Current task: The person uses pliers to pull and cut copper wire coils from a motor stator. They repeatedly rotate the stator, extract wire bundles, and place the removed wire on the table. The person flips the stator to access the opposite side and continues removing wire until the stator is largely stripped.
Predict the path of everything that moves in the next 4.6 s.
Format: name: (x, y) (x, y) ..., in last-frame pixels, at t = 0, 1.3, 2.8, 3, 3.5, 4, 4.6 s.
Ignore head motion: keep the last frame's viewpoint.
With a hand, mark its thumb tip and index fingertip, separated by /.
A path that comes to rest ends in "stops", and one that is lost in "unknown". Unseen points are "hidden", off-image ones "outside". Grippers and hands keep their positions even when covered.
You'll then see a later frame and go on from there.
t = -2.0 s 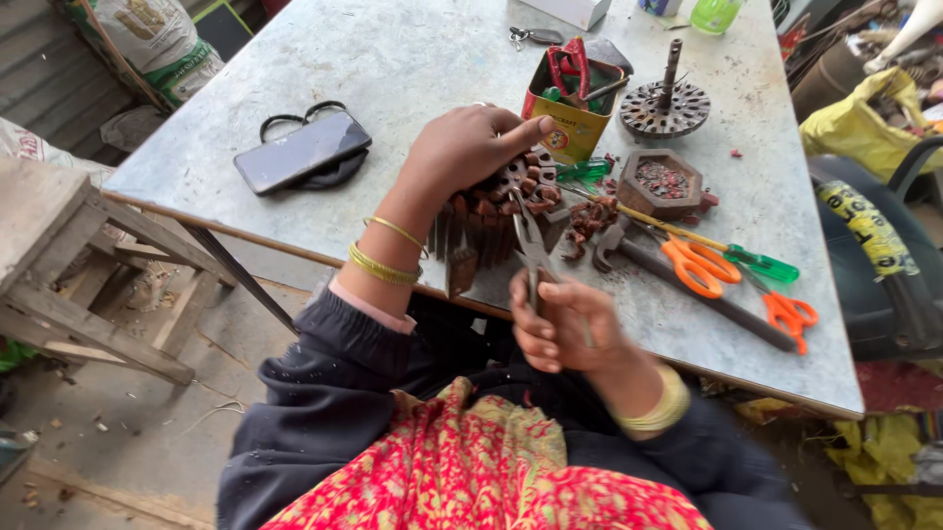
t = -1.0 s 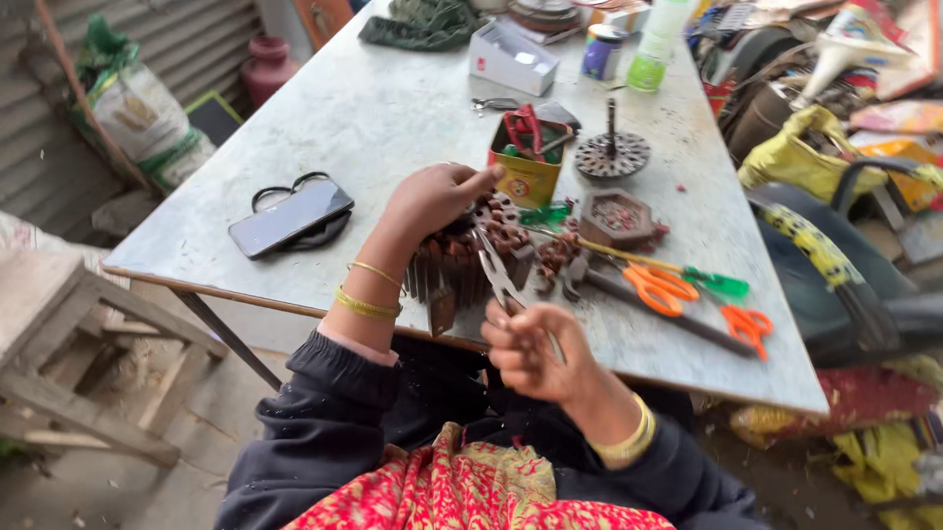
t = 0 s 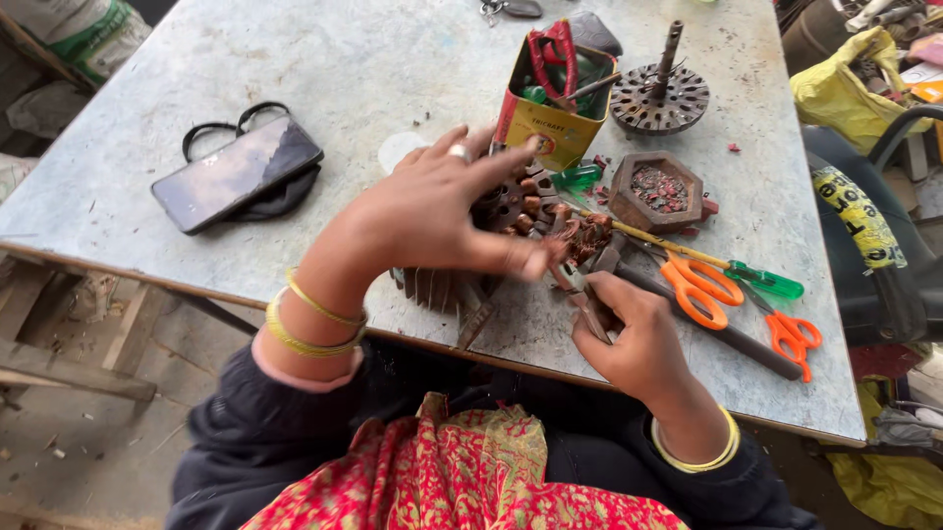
metal long-nose pliers: (576, 290) (566, 276) (632, 214) (655, 198) (639, 224) (677, 219) (633, 261)
small copper wire bundle: hidden (559, 211) (611, 159) (629, 152) hidden hidden hidden
left hand: (537, 273)/(526, 140) (524, 269)/(525, 156) (533, 199)/(512, 146) (532, 196)/(512, 142) (593, 219)/(599, 148) (584, 220)/(589, 190) (549, 235)/(562, 168)
right hand: (586, 321)/(591, 294) (582, 307)/(555, 325) (639, 250)/(613, 262) (648, 228)/(638, 217) (668, 245)/(653, 211) (712, 245)/(692, 206) (657, 285)/(624, 278)

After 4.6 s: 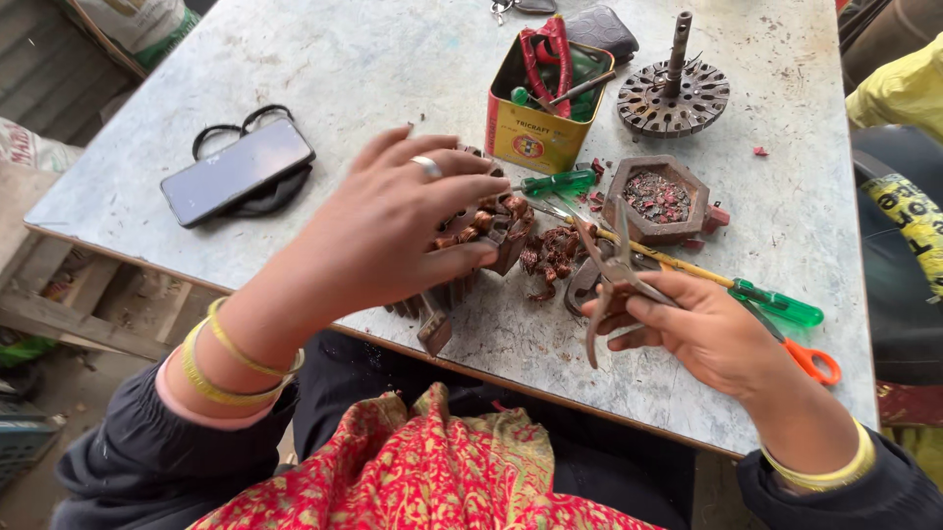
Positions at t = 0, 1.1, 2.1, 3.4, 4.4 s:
metal long-nose pliers: (616, 274) (571, 281) (559, 248) (588, 242) (607, 251)
round motor stator with copper coils: (449, 211) (435, 215) (432, 218) (437, 222) (440, 219)
left hand: (489, 253)/(502, 181) (510, 207)/(527, 196) (492, 216)/(517, 204) (528, 204)/(512, 127) (535, 208)/(526, 152)
right hand: (640, 302)/(607, 292) (604, 307)/(583, 303) (559, 280)/(564, 201) (617, 261)/(623, 242) (640, 281)/(610, 275)

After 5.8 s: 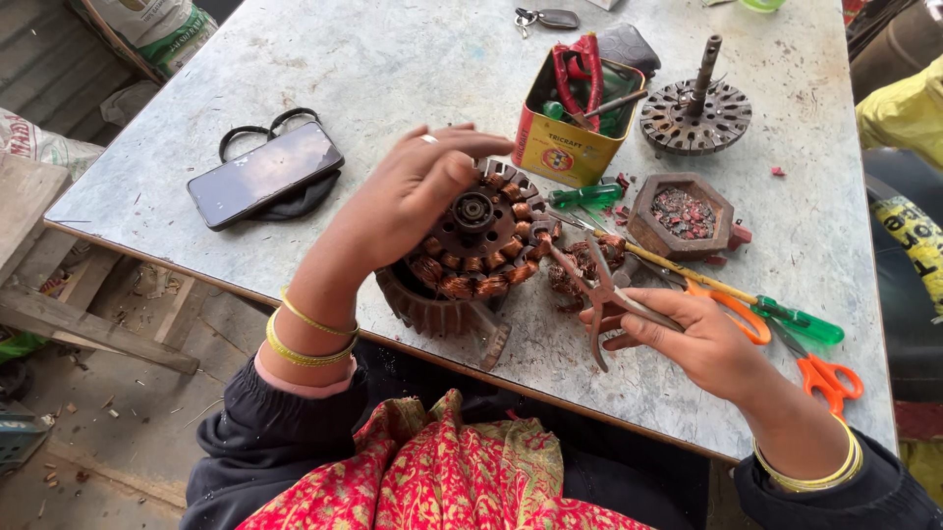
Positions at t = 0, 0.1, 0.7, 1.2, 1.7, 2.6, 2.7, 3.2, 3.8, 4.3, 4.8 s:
metal long-nose pliers: (604, 297) (599, 295) (560, 254) (559, 262) (548, 268) (601, 255) (599, 260) (610, 251) (614, 250) (607, 257) (610, 274)
round motor stator with copper coils: (474, 221) (470, 221) (468, 228) (463, 229) (459, 234) (464, 225) (468, 227) (468, 226) (477, 218) stops
left hand: (471, 165)/(505, 146) (504, 195)/(520, 165) (518, 216)/(520, 165) (508, 207)/(515, 168) (506, 200)/(513, 178) (516, 219)/(519, 184) (525, 226)/(532, 191) (520, 216)/(522, 216) (594, 165)/(583, 154) (601, 240)/(588, 188) (625, 207)/(640, 166)
right hand: (629, 321)/(595, 298) (625, 323)/(592, 299) (585, 283)/(549, 266) (590, 276)/(555, 285) (558, 297)/(577, 263) (629, 276)/(605, 284) (625, 277)/(602, 289) (633, 272)/(612, 281) (635, 272)/(610, 279) (625, 277)/(609, 284) (638, 297)/(610, 295)

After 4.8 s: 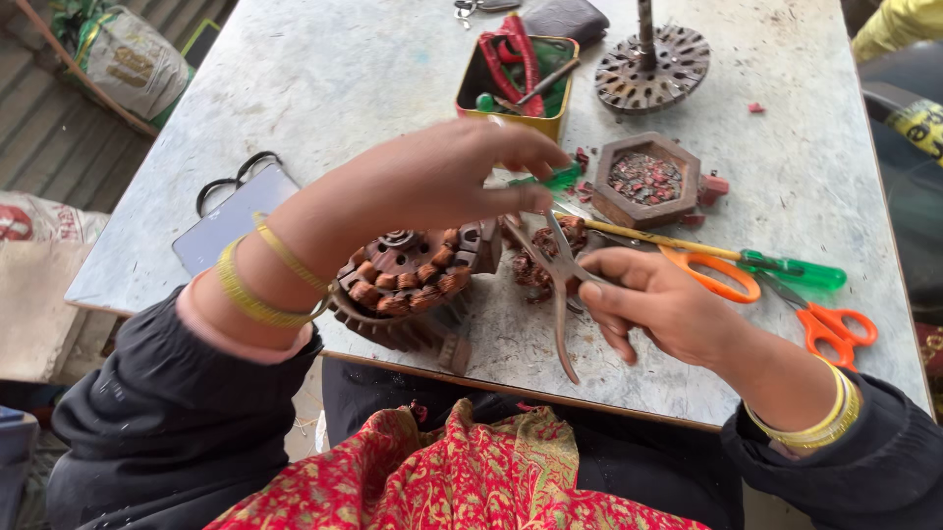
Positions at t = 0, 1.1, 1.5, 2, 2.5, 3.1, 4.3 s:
metal long-nose pliers: (561, 268) (507, 300) (485, 315) (492, 325) (475, 310) (480, 300) (556, 261)
round motor stator with copper coils: (401, 243) (392, 244) (366, 244) (364, 247) (358, 247) (359, 251) (375, 243)
left hand: (543, 204)/(556, 156) (430, 334)/(427, 188) (458, 333)/(491, 282) (450, 331)/(465, 285) (441, 333)/(470, 272) (452, 346)/(456, 227) (455, 301)/(450, 208)
right hand: (591, 288)/(568, 288) (529, 338)/(533, 308) (494, 340)/(519, 334) (502, 393)/(501, 317) (537, 315)/(471, 359) (508, 355)/(490, 326) (588, 289)/(561, 287)

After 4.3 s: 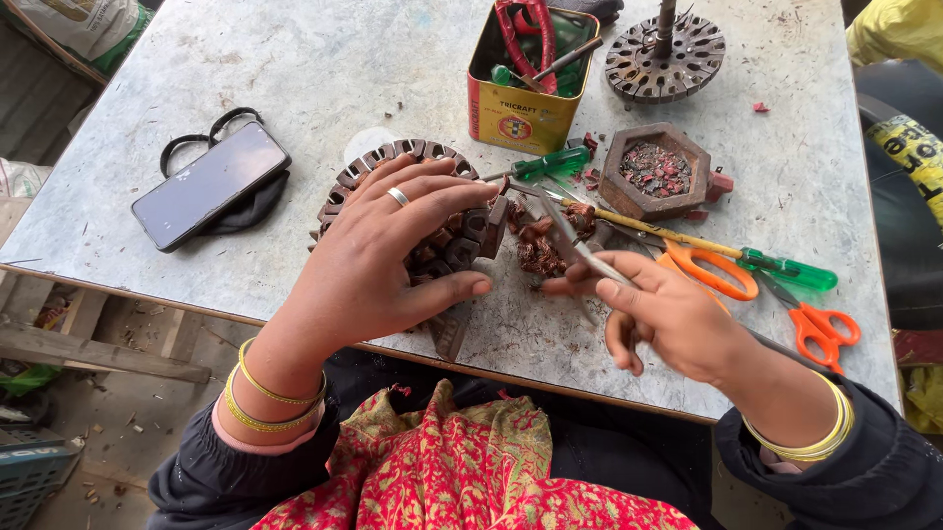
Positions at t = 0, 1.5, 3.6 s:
metal long-nose pliers: (575, 250) (618, 250) hidden
round motor stator with copper coils: (405, 218) (425, 256) (425, 256)
left hand: (487, 287)/(491, 186) (363, 408)/(356, 343) (344, 392)/(357, 377)
right hand: (608, 281)/(576, 278) (651, 278)/(626, 257) unknown

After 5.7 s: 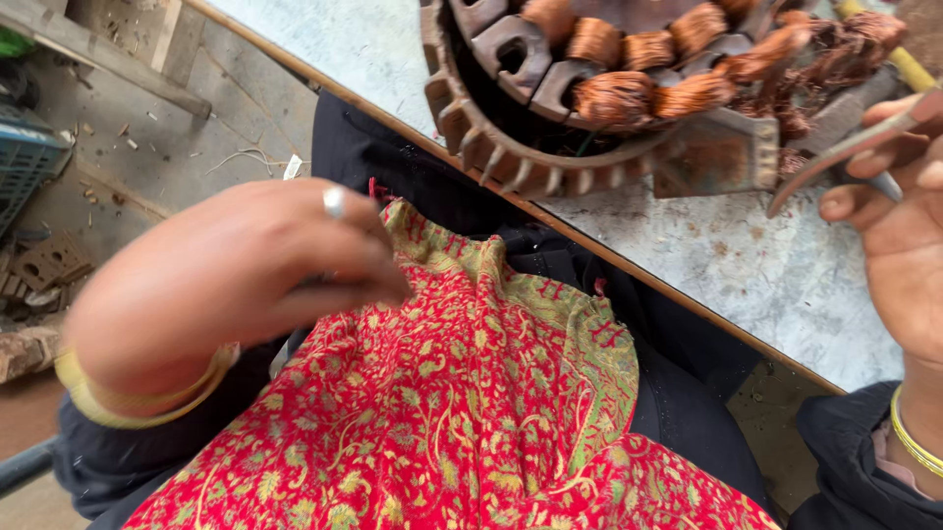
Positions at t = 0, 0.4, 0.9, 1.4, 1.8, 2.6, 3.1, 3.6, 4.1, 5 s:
metal long-nose pliers: hidden outside outside outside outside outside (755, 198) (800, 153) (787, 161) (772, 139)
round motor stator with copper coils: (619, 29) (619, 29) (619, 29) (619, 29) (619, 29) (619, 29) outside outside outside outside
left hand: (381, 305)/(401, 289) (695, 141)/(681, 87) outside (839, 9)/outside (745, 13)/outside outside outside outside outside (748, 121)/outside

